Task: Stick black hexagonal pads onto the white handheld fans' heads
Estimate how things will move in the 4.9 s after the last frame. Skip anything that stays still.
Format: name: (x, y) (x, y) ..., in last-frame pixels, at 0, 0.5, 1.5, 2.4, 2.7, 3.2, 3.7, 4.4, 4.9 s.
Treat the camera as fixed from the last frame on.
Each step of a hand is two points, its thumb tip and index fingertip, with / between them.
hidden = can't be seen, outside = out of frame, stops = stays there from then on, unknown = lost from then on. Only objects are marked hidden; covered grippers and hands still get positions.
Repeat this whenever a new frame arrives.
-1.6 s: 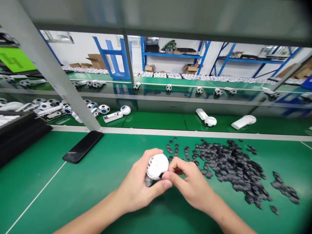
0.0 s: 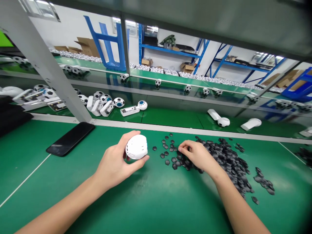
white handheld fan: (136, 148) (140, 144) (149, 151) (152, 154) (146, 151) (139, 146) (146, 145) (154, 148) (151, 146)
black hexagonal pad: hidden hidden hidden hidden hidden hidden (163, 157) (156, 169) hidden
left hand: (147, 156)/(139, 135) (147, 156)/(143, 137) (162, 180)/(155, 148) (161, 172)/(159, 153) (152, 162)/(151, 147) (143, 150)/(143, 137) (154, 167)/(151, 151) (162, 178)/(161, 163) (156, 165)/(157, 160)
right hand: (180, 148)/(180, 152) (179, 144)/(178, 150) (153, 169)/(160, 175) (161, 173)/(163, 173) (180, 148)/(176, 147) (176, 148)/(175, 150) (166, 154)/(166, 158) (156, 169)/(158, 173) (180, 150)/(175, 152)

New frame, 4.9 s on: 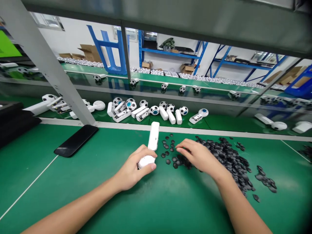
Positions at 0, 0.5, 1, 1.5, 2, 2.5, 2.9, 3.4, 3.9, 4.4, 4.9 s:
white handheld fan: (151, 146) (143, 139) (136, 140) (150, 151) (152, 152) (169, 187) (158, 164) (153, 101) (174, 109) stops
white handheld fan: (90, 109) (90, 109) (90, 109) (90, 109) (90, 109) (90, 109) (90, 109) (90, 109) (144, 109) (146, 152) (132, 166)
black hexagonal pad: hidden hidden (179, 155) (156, 166) hidden hidden hidden hidden hidden hidden hidden
left hand: (156, 163)/(157, 160) (149, 158)/(152, 150) (149, 159)/(140, 133) (155, 174)/(158, 154) (156, 176)/(159, 157) (147, 180)/(163, 168) (149, 178)/(159, 162) (159, 118)/(153, 116) (153, 112)/(151, 108) (143, 134)/(143, 130) (142, 142)/(139, 140)
right hand: (179, 149)/(175, 151) (185, 153)/(184, 154) (178, 154)/(178, 154) (156, 166)/(161, 170) (153, 168)/(163, 175) (155, 179)/(157, 184) (153, 175)/(155, 180) (173, 146)/(175, 157) (185, 141)/(182, 147) (189, 163)/(190, 163) (164, 167)/(163, 165)

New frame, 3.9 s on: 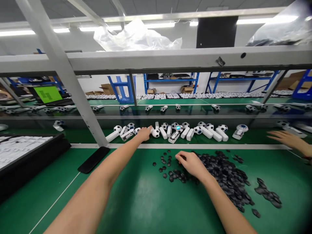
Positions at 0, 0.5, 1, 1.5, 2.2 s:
white handheld fan: (142, 131) (139, 162) (132, 174) (137, 181) (144, 190)
left hand: (153, 132)/(152, 129) (143, 151)/(143, 148) (141, 156)/(140, 155) (143, 160)/(143, 157) (154, 175)/(152, 166)
right hand: (177, 155)/(177, 161) (183, 176)/(185, 176) (160, 178)/(159, 177) (154, 182)/(152, 187) (155, 177)/(156, 181)

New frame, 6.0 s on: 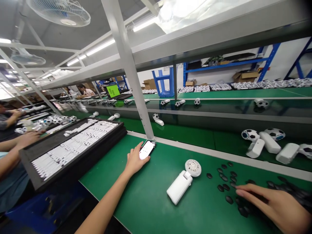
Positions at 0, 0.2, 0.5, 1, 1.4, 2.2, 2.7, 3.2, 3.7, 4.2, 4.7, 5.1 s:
white handheld fan: (183, 182) (183, 182) (183, 182) (183, 181) (200, 186) (213, 186) (206, 179) (207, 189) (217, 209) (218, 197) (216, 197) (214, 198)
black hexagonal pad: hidden hidden hidden (226, 189) (227, 188) (229, 197) (218, 189) (225, 204) (230, 207) (236, 211) (234, 213) (230, 215)
left hand: (148, 156)/(143, 143) (148, 155)/(143, 142) (151, 153)/(144, 141) (198, 177)/(194, 154) (213, 183)/(208, 161) (231, 204)/(218, 174) (221, 192)/(211, 175) (228, 210)/(210, 171) outside/(221, 186) outside/(220, 178) outside/(216, 178) outside/(215, 179)
right hand: (239, 195)/(236, 191) (238, 190)/(244, 198) (234, 187)/(238, 199) (233, 189)/(233, 197) (229, 188)/(228, 196) (234, 193)/(234, 201) (231, 189)/(223, 185) (232, 208)/(225, 204) (232, 224)/(235, 227) (230, 213)/(242, 219) (229, 212)/(239, 216) (226, 214)/(237, 219)

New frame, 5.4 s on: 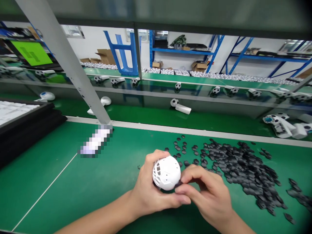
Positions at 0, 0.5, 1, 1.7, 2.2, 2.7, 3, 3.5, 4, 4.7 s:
white handheld fan: (166, 174) (166, 186) (163, 178) (166, 174) (165, 170) (166, 171) (165, 172) (166, 170) (168, 168) (171, 163)
black hexagonal pad: (178, 185) (179, 209) (182, 209) (180, 184) (176, 180) (176, 183) (175, 183) (176, 181) (177, 180) (179, 173)
left hand: (191, 208)/(168, 156) outside/(167, 167) outside/(162, 156) (173, 194)/(164, 157) (169, 184)/(166, 153) (186, 203)/(168, 154) (185, 202)/(165, 154) (186, 201)/(167, 153) (187, 198)/(171, 152) (188, 186)/(172, 148)
right hand: (176, 188)/(183, 187) (183, 219)/(182, 219) (179, 214)/(184, 218) (181, 186)/(182, 186) (175, 181)/(179, 186) (173, 183)/(181, 191) (173, 183)/(179, 183) (176, 182)/(179, 184) (178, 180)/(182, 185) (178, 174)/(184, 177)

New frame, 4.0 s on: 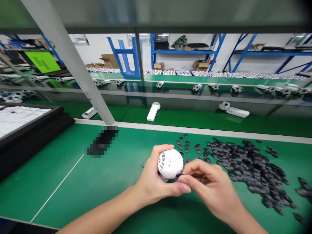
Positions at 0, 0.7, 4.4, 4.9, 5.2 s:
white handheld fan: (170, 164) (172, 160) (161, 165) stops
black hexagonal pad: (179, 175) (180, 169) hidden (181, 197) (176, 178)
left hand: (189, 192)/(172, 150) (190, 182)/(174, 146) (165, 182)/(164, 149) stops
right hand: (179, 176)/(183, 181) (180, 170)/(185, 174) unknown

